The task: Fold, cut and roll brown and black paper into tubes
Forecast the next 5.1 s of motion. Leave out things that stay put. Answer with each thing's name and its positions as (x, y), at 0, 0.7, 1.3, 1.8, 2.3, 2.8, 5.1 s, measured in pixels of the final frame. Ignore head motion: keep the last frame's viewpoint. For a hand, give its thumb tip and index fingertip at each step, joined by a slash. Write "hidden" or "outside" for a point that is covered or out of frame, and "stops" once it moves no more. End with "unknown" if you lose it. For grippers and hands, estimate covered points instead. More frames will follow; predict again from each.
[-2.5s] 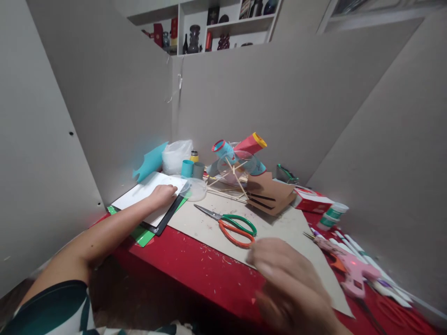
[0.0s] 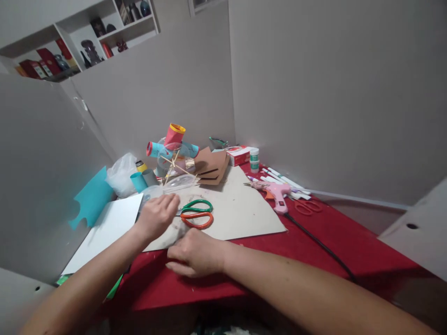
clear plastic lid: (180, 185) (221, 183) stops
clear plastic lid: (153, 194) (152, 196) (155, 199) (183, 205) (209, 180) (212, 180) (214, 184)
white paper sheet: (106, 230) (106, 230) (106, 230) (106, 230) (106, 230) (117, 237) (166, 243)
left hand: (175, 205)/(179, 200) (170, 207)/(170, 200) (150, 205)/(151, 205) (177, 216)/(181, 211) (167, 220)/(169, 214) (107, 235)/(98, 228) (110, 256)/(108, 246)
right hand: (170, 267)/(178, 263) (177, 257)/(186, 256) (177, 238)/(181, 243) (188, 198)/(188, 209) (211, 185)/(213, 188) (213, 190)/(210, 189) (177, 226)/(177, 223)

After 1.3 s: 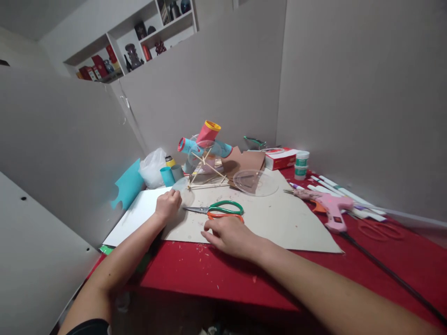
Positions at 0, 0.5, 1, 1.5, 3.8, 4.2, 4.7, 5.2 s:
clear plastic lid: (182, 193) (212, 201) (243, 180) (246, 180) (248, 185) stops
white paper sheet: (138, 214) (138, 214) (138, 214) (146, 221) (190, 235) (198, 225) (226, 216) (225, 219)
black paper pack in plastic sleeve: (160, 231) (160, 231) (160, 231) (160, 231) (160, 231) (160, 231) (146, 223) (143, 222)
left hand: (178, 197)/(178, 197) (206, 211)/(210, 207) (195, 213)/(197, 208) (139, 217)/(132, 210) (142, 235)/(140, 227) (134, 231)/(129, 224) (165, 254)/(157, 234) (148, 239)/(148, 253)
right hand: (205, 232)/(209, 238) (220, 195)/(219, 206) (246, 185)/(249, 189) (246, 190)/(244, 189) (206, 221)/(205, 218) (210, 220)/(210, 207) (237, 207)/(234, 203) (229, 205)/(228, 201)

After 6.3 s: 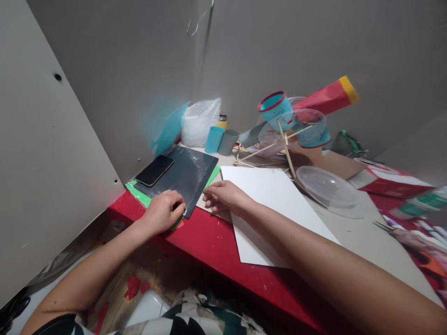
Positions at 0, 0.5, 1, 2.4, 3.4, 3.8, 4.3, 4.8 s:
left hand: (186, 205)/(183, 211) (186, 206)/(184, 213) (183, 197)/(178, 203) (182, 198)/(178, 206) (180, 197)/(178, 204) stops
right hand: (204, 191)/(205, 193) (204, 195)/(203, 196) (200, 197)/(201, 199) (199, 193)/(199, 194) (202, 190)/(202, 191) (204, 184)/(207, 177) (201, 188)/(205, 183) (199, 186)/(200, 189)

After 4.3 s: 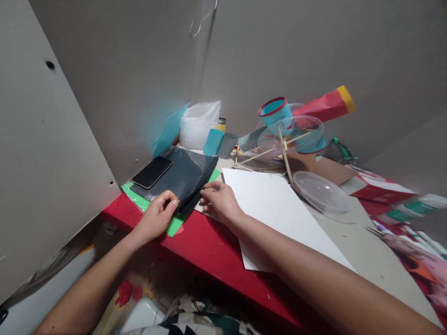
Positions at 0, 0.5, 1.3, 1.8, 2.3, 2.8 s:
black paper sheet: (198, 189) (198, 188) (201, 183) (207, 183) (207, 184) (208, 187)
left hand: (177, 199)/(175, 208) (178, 201)/(176, 209) (175, 197)/(173, 205) (190, 206)/(186, 204) (199, 201)/(197, 185) (195, 192)/(192, 185)
right hand: (201, 192)/(205, 186) (199, 190)/(200, 193) (199, 189)/(205, 191) (201, 192)/(202, 193) (200, 190)/(205, 191) (210, 189)/(215, 192)

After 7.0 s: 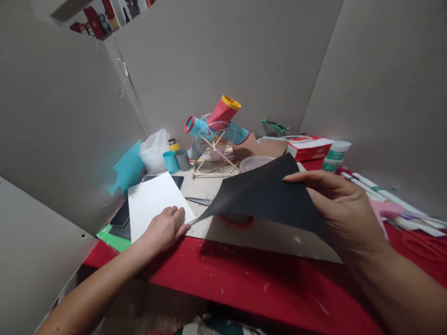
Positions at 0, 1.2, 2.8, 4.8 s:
white paper sheet: (156, 203) (156, 203) (132, 197) (136, 210)
black paper sheet: (264, 195) (257, 198) hidden (247, 239)
left hand: (188, 225)/(185, 215) (179, 229)/(181, 220) (99, 218)/(100, 211) (202, 244)/(206, 217)
right hand: (285, 187)/(287, 182) (284, 190)/(275, 181) unknown

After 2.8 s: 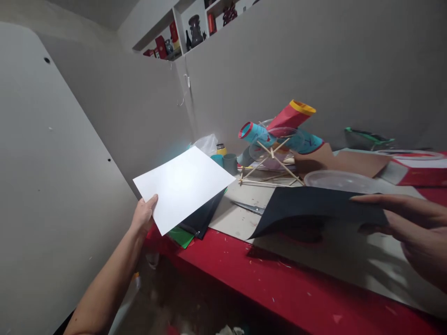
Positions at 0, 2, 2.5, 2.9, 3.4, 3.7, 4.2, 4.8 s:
white paper sheet: (184, 186) (183, 199) stops
black paper sheet: hidden (320, 248) (292, 237) (302, 215) (292, 213) (289, 205) (283, 204) (297, 192)
left hand: (159, 198)/(160, 192) (258, 240)/(263, 217) (248, 240)/(259, 213) (249, 244)/(254, 207) (237, 193)/(244, 191) (262, 207)/(259, 199) (255, 204)/(254, 200) (245, 192)/(241, 179)

